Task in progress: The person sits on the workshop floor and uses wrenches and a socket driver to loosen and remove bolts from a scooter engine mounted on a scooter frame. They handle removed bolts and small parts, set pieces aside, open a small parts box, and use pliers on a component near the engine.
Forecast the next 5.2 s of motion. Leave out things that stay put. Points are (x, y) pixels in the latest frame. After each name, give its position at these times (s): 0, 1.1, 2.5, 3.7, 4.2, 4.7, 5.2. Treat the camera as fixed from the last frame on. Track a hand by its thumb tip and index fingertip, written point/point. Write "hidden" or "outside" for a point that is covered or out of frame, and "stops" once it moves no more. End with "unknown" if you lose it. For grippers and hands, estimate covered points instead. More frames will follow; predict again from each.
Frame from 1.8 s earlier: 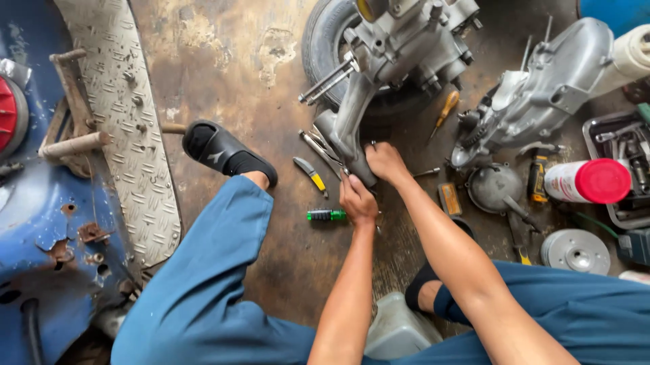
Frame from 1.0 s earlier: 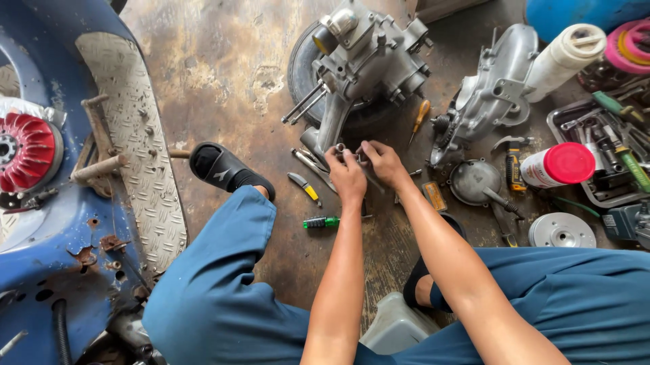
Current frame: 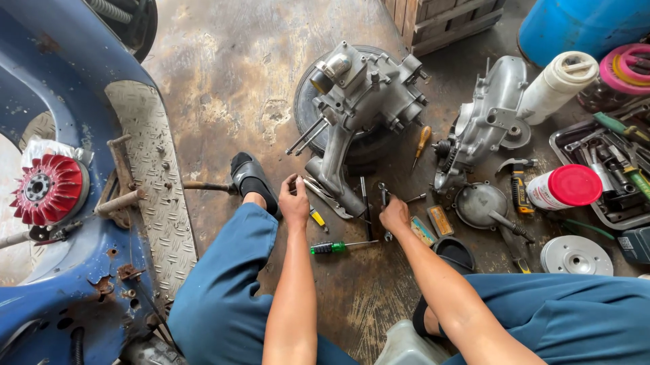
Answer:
left hand: (300, 178)/(297, 174) (299, 143)/(284, 120) (327, 121)/(328, 116) (303, 124)/(313, 112) (304, 133)/(314, 116) (306, 135)/(316, 112) (310, 140)/(318, 115)
right hand: (384, 208)/(388, 203) (375, 175)/(372, 169) (331, 156)/(327, 148) (326, 122)/(316, 117) (327, 123)/(318, 120) (328, 122)/(321, 120) (324, 127)/(319, 126)

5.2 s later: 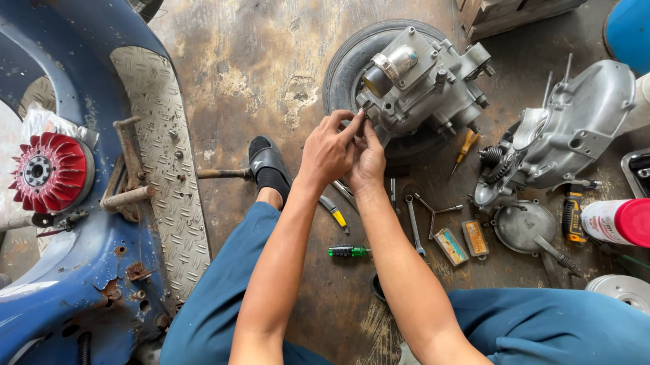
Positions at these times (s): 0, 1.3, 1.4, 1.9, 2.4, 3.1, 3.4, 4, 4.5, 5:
left hand: (351, 139)/(363, 112) (308, 146)/(311, 129) (319, 160)/(313, 141) (331, 151)/(321, 135) (320, 146)/(319, 141) (309, 140)/(326, 153) (323, 144)/(322, 140) (316, 144)/(325, 142) (310, 140)/(327, 161) (314, 143)/(323, 142)
right hand: (368, 124)/(362, 123) (338, 138)/(337, 133) (331, 141)/(331, 136) (328, 141)/(326, 146) (331, 134)/(329, 134) (329, 135)/(329, 137) stops

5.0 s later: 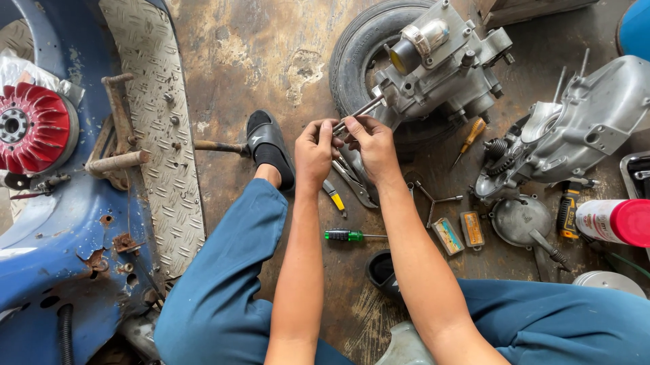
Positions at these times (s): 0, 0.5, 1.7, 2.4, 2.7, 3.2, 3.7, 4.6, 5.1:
left hand: (326, 124)/(336, 123) (322, 123)/(336, 125) (322, 124)/(337, 146) (325, 120)/(338, 123) (333, 129)/(339, 126) (335, 130)/(332, 113) (318, 122)/(328, 120) (303, 131)/(317, 133) (306, 128)/(318, 130)
right hand: (347, 117)/(346, 122) (346, 119)/(346, 124) (347, 121)/(346, 125) (348, 119)/(347, 124) (348, 119)/(347, 124) (348, 119)/(347, 124) (345, 121)/(345, 125) (367, 118)/(357, 126) (361, 127)/(353, 122)

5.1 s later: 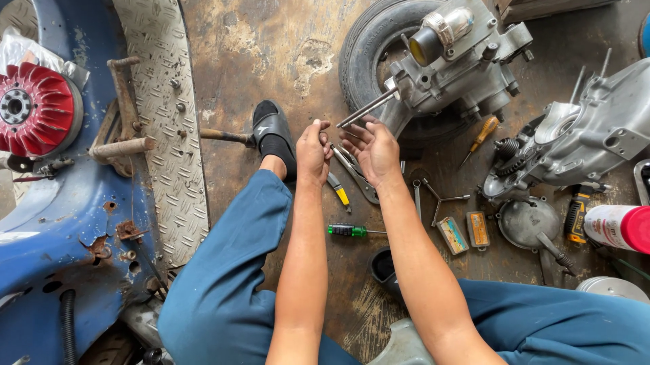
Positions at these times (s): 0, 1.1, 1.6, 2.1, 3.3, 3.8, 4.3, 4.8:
handful of small nuts and washers: (324, 139) (339, 132) (339, 129) (340, 129) hidden hidden hidden hidden
left hand: (315, 121)/(327, 123) (303, 120)/(338, 108) (305, 118)/(338, 106) (306, 116)/(338, 104) (455, 131)/(465, 149) (455, 152)/(462, 166) (453, 152)/(463, 165) (446, 164)/(458, 174)
right hand: (371, 122)/(364, 117) (372, 120)/(368, 115) (372, 120)/(368, 115) (371, 122)/(369, 115) (490, 194)/(490, 194) (503, 197)/(503, 197) (499, 192)/(508, 198) (476, 198)/(483, 204)

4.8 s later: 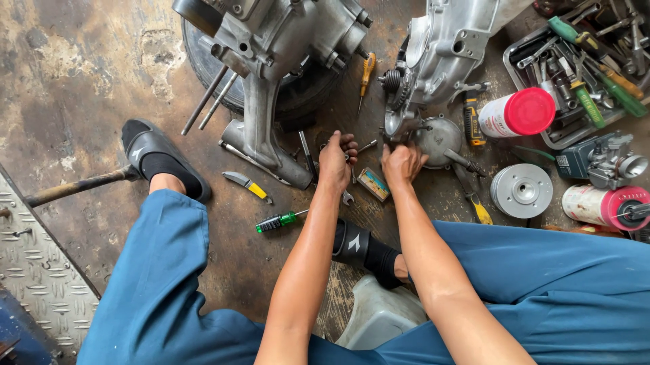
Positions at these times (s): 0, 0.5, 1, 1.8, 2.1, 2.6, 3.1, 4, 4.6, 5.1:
handful of small nuts and washers: hidden (340, 159) (342, 158) (344, 159) (346, 160) (345, 158) (346, 170) (348, 214) (345, 197) (343, 184)
left hand: (336, 131)/(352, 136) (323, 138)/(348, 140) (329, 141)/(350, 146) (334, 136)/(353, 142) (334, 136)/(354, 142) (335, 135)/(354, 140) (330, 150)/(347, 152) (334, 184)/(356, 171) (358, 168)/(366, 165) (334, 161)/(336, 151)
right hand: (386, 148)/(394, 150) (334, 165)/(335, 155) (401, 153)/(409, 153) (396, 148)/(406, 144) (395, 143)/(402, 140) (401, 144)/(408, 146) (356, 160)/(359, 155) (382, 203)/(384, 196) (378, 179)/(375, 177) (379, 166)/(368, 159)

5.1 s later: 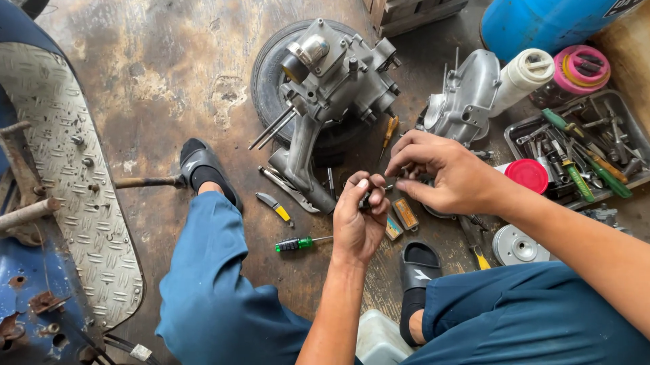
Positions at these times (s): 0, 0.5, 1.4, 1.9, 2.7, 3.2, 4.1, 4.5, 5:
handful of small nuts and washers: (367, 200) (369, 202) (372, 204) (373, 201) (459, 230) (495, 242) hidden hidden hidden
white canister with red lid: (521, 177) (521, 177) (521, 177) (521, 177) (521, 177) (521, 177) (482, 200) (482, 193) (478, 191)
left hand: (362, 181)/(364, 174) (338, 176)/(375, 162) (342, 178)/(375, 164) (346, 172)/(379, 161) (555, 238)/(551, 227) (543, 207)/(554, 195) (474, 222)/(500, 186) (472, 211)/(497, 178) (469, 208)/(491, 174)
right hand: (400, 182)/(393, 176) (386, 195)/(376, 181) (370, 218)/(365, 196) (390, 214)/(374, 188) (498, 203)/(476, 192) (515, 238)/(503, 229) (473, 220)/(482, 215) (461, 235)/(461, 236) (459, 233)/(458, 236)

